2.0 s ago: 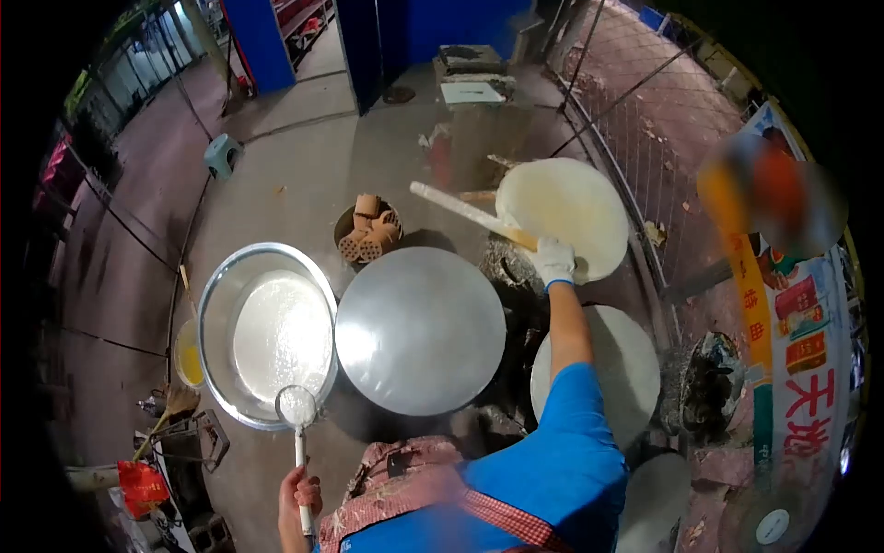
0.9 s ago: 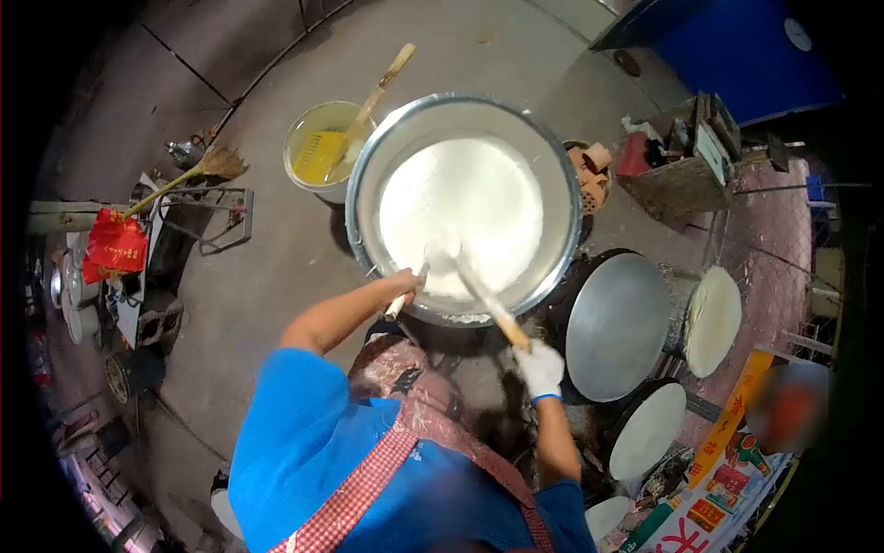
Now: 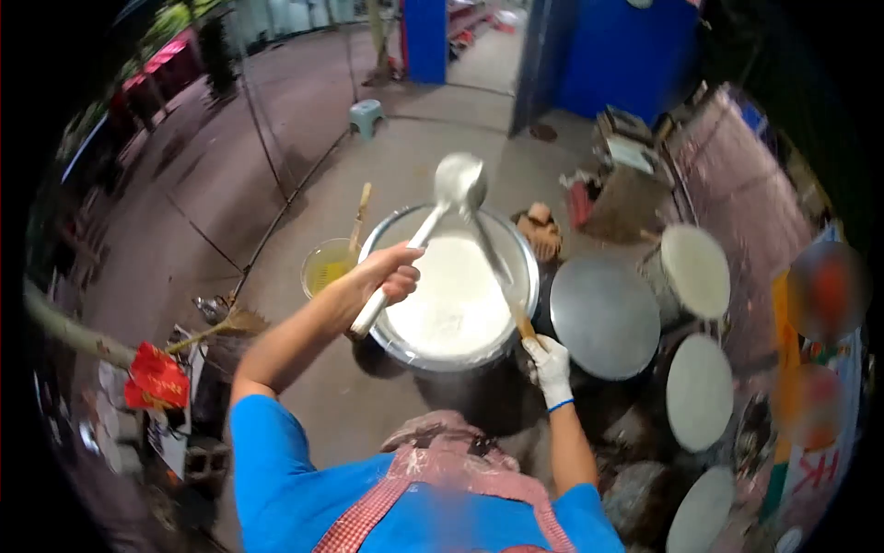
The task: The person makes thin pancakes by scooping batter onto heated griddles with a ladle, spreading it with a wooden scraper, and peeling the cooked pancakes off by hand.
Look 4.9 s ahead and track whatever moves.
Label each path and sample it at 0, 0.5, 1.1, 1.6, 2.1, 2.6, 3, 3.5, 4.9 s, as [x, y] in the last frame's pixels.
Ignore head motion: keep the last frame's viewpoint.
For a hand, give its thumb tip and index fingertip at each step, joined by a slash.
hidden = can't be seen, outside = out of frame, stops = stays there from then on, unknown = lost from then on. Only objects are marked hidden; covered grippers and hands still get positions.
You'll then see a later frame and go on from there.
metal ladle with white handle: [431, 224] [539, 331] [610, 303] [634, 239] [529, 312] [530, 315] [496, 333] [474, 354] [433, 394]
long wooden scraper: [501, 276] [568, 392] [645, 354] [648, 344] [645, 324] [630, 302] [627, 308] [641, 309] [634, 284]
left hand: [417, 248]/[423, 251] [534, 329]/[536, 338] [605, 318]/[609, 295] [614, 268]/[626, 240] [496, 341]/[514, 315] [504, 347]/[513, 318] [484, 376]/[479, 346] [471, 398]/[461, 369] [444, 433]/[427, 407]
right hand: [528, 341]/[526, 341] [577, 449]/[585, 443] [634, 408]/[640, 401] [628, 367]/[629, 367] [631, 355]/[629, 357] [621, 353]/[618, 353] [635, 360]/[629, 359] [659, 347]/[655, 352] [651, 310]/[650, 314]

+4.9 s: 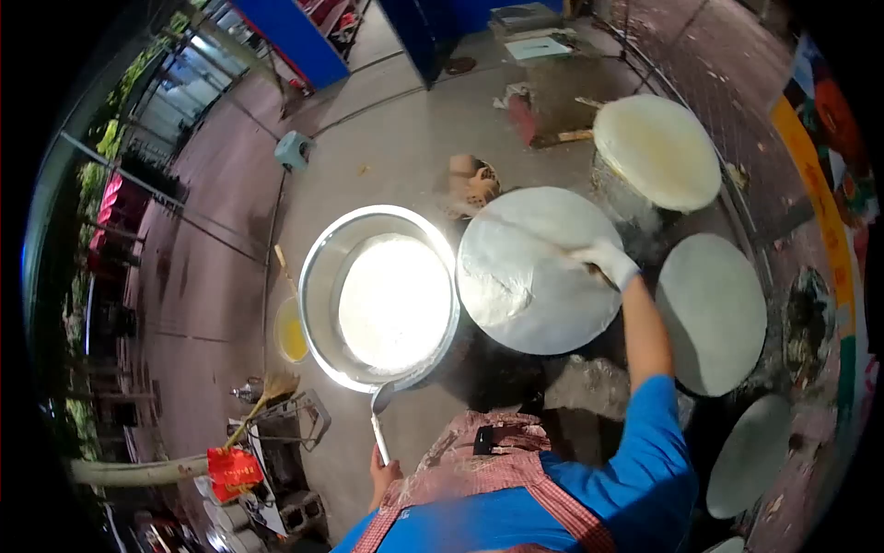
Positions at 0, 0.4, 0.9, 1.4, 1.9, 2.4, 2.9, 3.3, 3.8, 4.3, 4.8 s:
metal ladle with white handle: [377, 429] [353, 423] [324, 428] [332, 432] [363, 427] [402, 429] [376, 416] [370, 401] [439, 322] [431, 373] [558, 493]
long wooden scraper: [535, 235] [599, 389] [526, 399] [522, 365] [502, 348] [615, 318] [611, 347] [625, 304] [587, 326] [514, 363] [618, 537]
left hand: [397, 461]/[378, 441] [361, 454]/[350, 430] [324, 459]/[326, 436] [328, 456]/[340, 446] [356, 447]/[353, 455] [394, 451]/[388, 462] [372, 434]/[363, 445] [364, 416]/[355, 427] [442, 334]/[434, 341] [426, 389]/[427, 389] [524, 491]/[540, 500]
right hand: [574, 260]/[577, 265] [623, 423]/[623, 418] [517, 437]/[531, 428] [508, 405]/[520, 397] [536, 408]/[548, 401] [613, 353]/[619, 346] [600, 385]/[597, 375] [609, 351]/[614, 345] [594, 393]/[605, 378] [518, 445]/[534, 438] outside

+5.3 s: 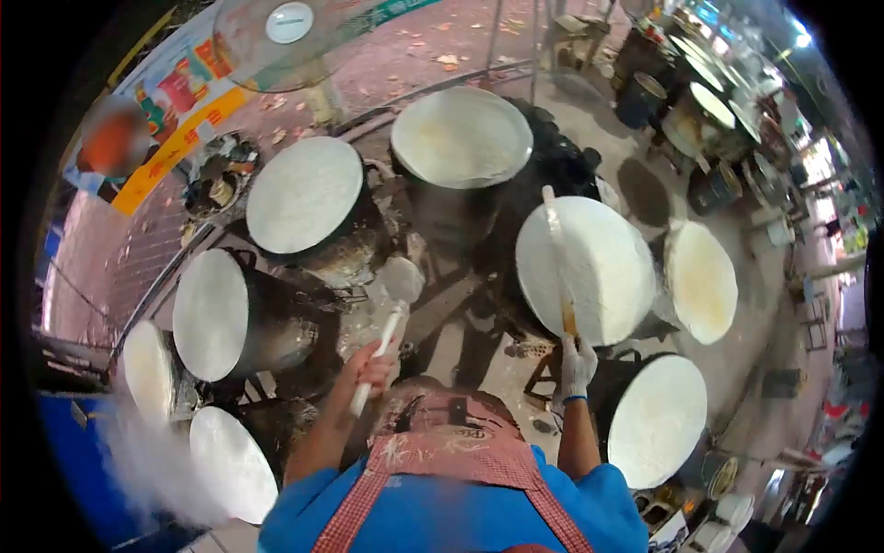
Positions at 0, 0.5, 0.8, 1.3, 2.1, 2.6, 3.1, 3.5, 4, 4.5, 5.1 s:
metal ladle with white handle: [388, 329] [336, 291] [329, 284] [415, 280] [448, 325] outside outside outside hidden outside [364, 249]
long wooden scraper: [561, 263] [366, 145] [371, 103] [541, 151] [737, 272] [275, 412] outside outside outside outside [477, 252]
thin round pancake: [461, 137] [461, 137] [461, 134] [679, 149] [702, 278] stops
left hand: [374, 342]/[393, 341] [331, 298]/[334, 310] [327, 290]/[313, 304] [402, 287]/[421, 286] [434, 341]/[453, 342] outside outside outside unknown
right hand: [569, 339]/[575, 334] [412, 184]/[423, 178] [428, 133]/[437, 125] [733, 202]/[730, 201] [708, 316]/[716, 322] [349, 399]/[348, 387] outside [346, 549]/[342, 537] outside [315, 547]/[314, 538] [544, 294]/[550, 285]

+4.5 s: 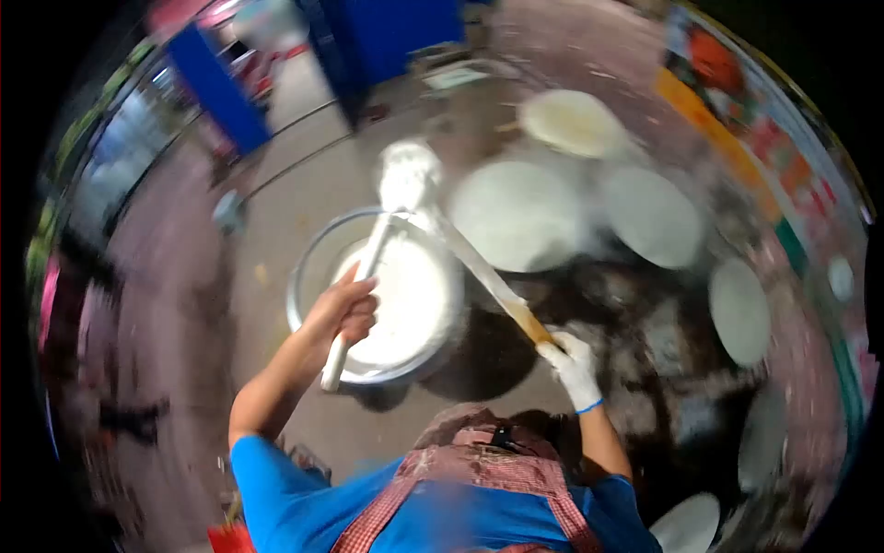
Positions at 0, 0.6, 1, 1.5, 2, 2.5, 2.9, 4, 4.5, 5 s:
metal ladle with white handle: [374, 249] [746, 398] [778, 432] [813, 398] [770, 371] [765, 371] [761, 366] [746, 360] [733, 353] [732, 329]
long wooden scraper: [493, 281] [712, 469] [773, 469] [767, 471] [780, 427] [787, 463] [786, 444] [791, 437] [790, 421] [732, 482]
left hand: [372, 282]/[376, 270] [740, 396]/[739, 402] [773, 434]/[779, 428] [804, 400]/[818, 396] [756, 363]/[768, 363] [750, 363]/[763, 362] [747, 372]/[752, 360] [736, 372]/[740, 357] [724, 367]/[727, 349] [723, 332]/[727, 322]
right hand: [540, 347]/[541, 342] [685, 522]/[685, 525] [746, 490]/[749, 491] [746, 474]/[742, 477] [758, 449]/[754, 453] [770, 469]/[767, 468] [767, 470]/[763, 468] [785, 464]/[783, 461] [775, 463]/[772, 462] [702, 508]/[693, 511]

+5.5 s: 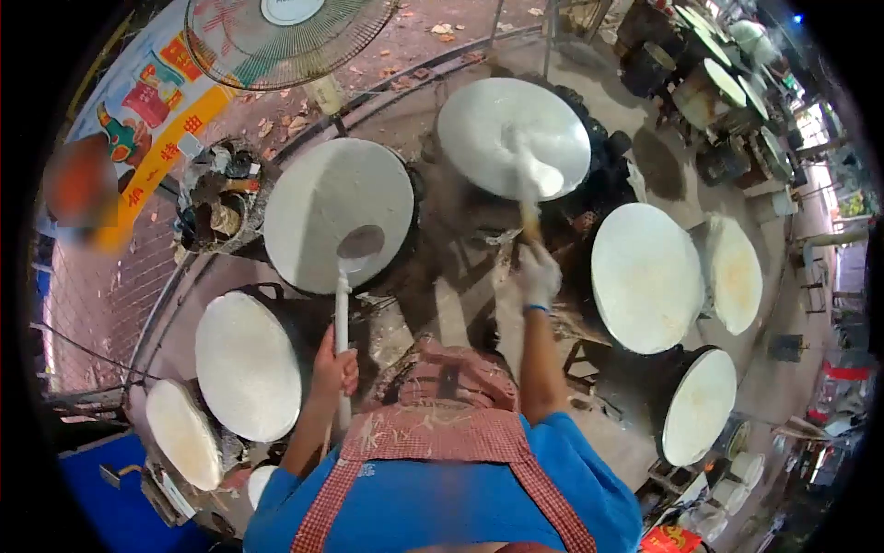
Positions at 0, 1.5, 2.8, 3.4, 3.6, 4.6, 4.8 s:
metal ladle with white handle: [343, 312] [363, 287] [493, 169] [454, 286] [463, 370] [478, 397] [513, 389]
long wooden scraper: [526, 191] [557, 173] [536, 187] [581, 212] [664, 332] [654, 258] [781, 179]
thin round pancake: [646, 278] [646, 278] [646, 278] [646, 278] [646, 278] [680, 283] [726, 212]
left hand: [353, 354]/[336, 322] [369, 323]/[363, 304] [503, 169]/[488, 183] [436, 306]/[433, 333] [449, 374]/[456, 384] [469, 405]/[473, 421] [505, 403]/[517, 402]
right hand: [526, 246]/[532, 240] [541, 205]/[539, 205] [554, 244]/[558, 236] [583, 281]/[594, 276] [644, 386]/[653, 383] [709, 306]/[711, 297] [774, 236]/[772, 236]

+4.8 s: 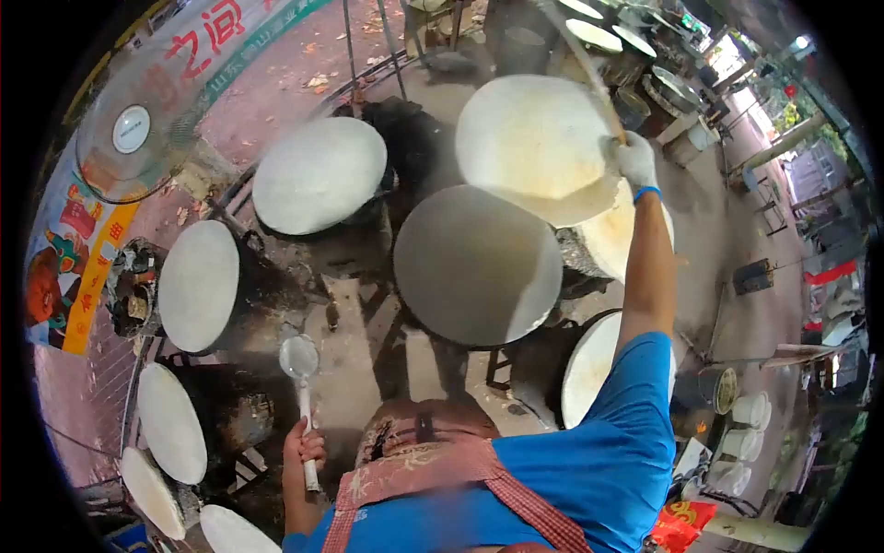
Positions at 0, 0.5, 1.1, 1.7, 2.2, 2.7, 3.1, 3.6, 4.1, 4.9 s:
metal ladle with white handle: [304, 404] [359, 397] [344, 426] [393, 467] [383, 468] [399, 467] [414, 490] outside outside hidden
long wooden scraper: [590, 72] [698, 259] [522, 353] [539, 400] [665, 330] [785, 238] [699, 266] [566, 487] outside outside
thin round pancake: [539, 149] [631, 221] [643, 258] [643, 258] [643, 258] [643, 258] hidden hidden hidden hidden
thin round pancake: [608, 371] [608, 371] [608, 371] [608, 371] [661, 366] [676, 220] [613, 221] hidden hidden hidden
left hand: [302, 418]/[309, 416] [349, 414]/[368, 404] [333, 437]/[333, 454] [380, 482]/[396, 475] [373, 479]/[371, 493] [394, 482]/[405, 474] [414, 506]/[423, 498] outside outside unknown
right hand: [612, 144]/[614, 147] [663, 259]/[654, 267] [516, 406]/[514, 413] [571, 456]/[585, 448] [701, 401]/[703, 395] [754, 255]/[753, 266] [656, 274]/[650, 278] [532, 324]/[535, 309] outside outside

